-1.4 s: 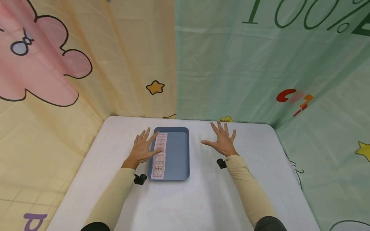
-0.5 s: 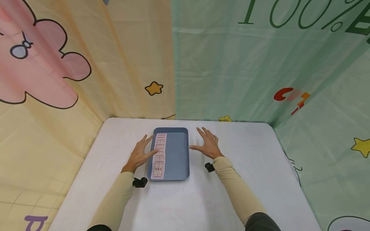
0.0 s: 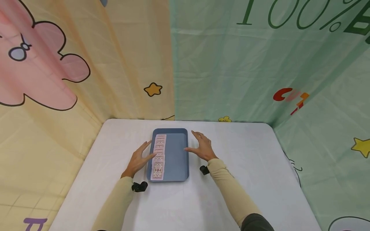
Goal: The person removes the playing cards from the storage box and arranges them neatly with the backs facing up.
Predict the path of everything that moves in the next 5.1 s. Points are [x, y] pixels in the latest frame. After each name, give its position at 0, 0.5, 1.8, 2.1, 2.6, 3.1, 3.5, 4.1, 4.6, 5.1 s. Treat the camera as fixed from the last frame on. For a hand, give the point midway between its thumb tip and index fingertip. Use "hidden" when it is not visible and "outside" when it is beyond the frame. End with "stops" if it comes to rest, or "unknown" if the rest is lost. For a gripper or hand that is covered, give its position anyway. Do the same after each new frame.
left hand: [151, 148] [149, 151] [147, 163] stops
right hand: [187, 140] [182, 143] [169, 152] [167, 154] [162, 158] [159, 163] [158, 165] [159, 167] [159, 167] [158, 162]

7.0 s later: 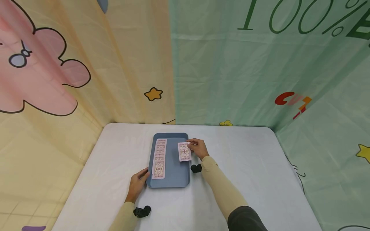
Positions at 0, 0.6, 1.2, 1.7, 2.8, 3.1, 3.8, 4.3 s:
pink-backed playing card: [184, 151] [195, 145] [198, 144] stops
right hand: [186, 144] [197, 138] [200, 138] [200, 139] [201, 139] [198, 142] [183, 148] [173, 152]

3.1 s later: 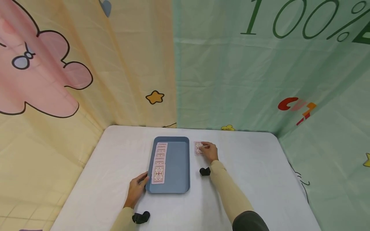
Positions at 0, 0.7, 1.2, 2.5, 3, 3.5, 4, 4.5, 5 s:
right hand: [199, 146] [184, 152] [173, 156] [162, 166] [158, 168] [158, 170] [159, 172] [160, 170] [162, 167]

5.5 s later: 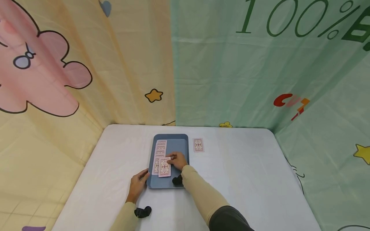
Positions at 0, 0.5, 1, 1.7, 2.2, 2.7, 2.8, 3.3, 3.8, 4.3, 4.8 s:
pink-backed playing card: [165, 167] [168, 163] [171, 159] [180, 153] [188, 149] [196, 146] [197, 145] [205, 143] [209, 144] stops
right hand: [165, 160] [168, 156] [171, 151] [180, 146] [189, 142] [197, 139] [198, 139] [207, 137] [211, 138] stops

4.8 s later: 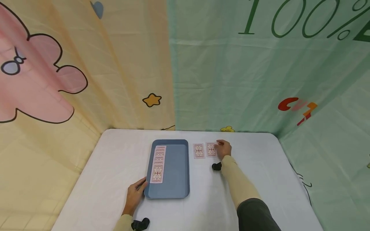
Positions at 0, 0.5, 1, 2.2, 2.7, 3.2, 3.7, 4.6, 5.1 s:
right hand: [215, 143] [206, 146] [190, 149] [167, 159] [165, 162] [159, 167] [157, 171] stops

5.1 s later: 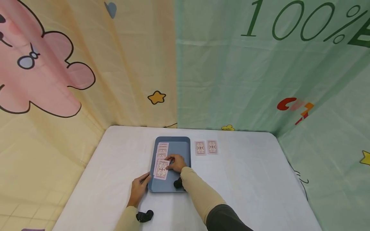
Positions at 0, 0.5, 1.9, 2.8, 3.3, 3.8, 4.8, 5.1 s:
pink-backed playing card: [162, 169] [162, 167] [171, 164] [183, 160] [193, 156] [200, 158] [200, 164] [200, 164]
right hand: [163, 166] [164, 162] [173, 158] [185, 154] [196, 151] [203, 153] [203, 159] [203, 159]

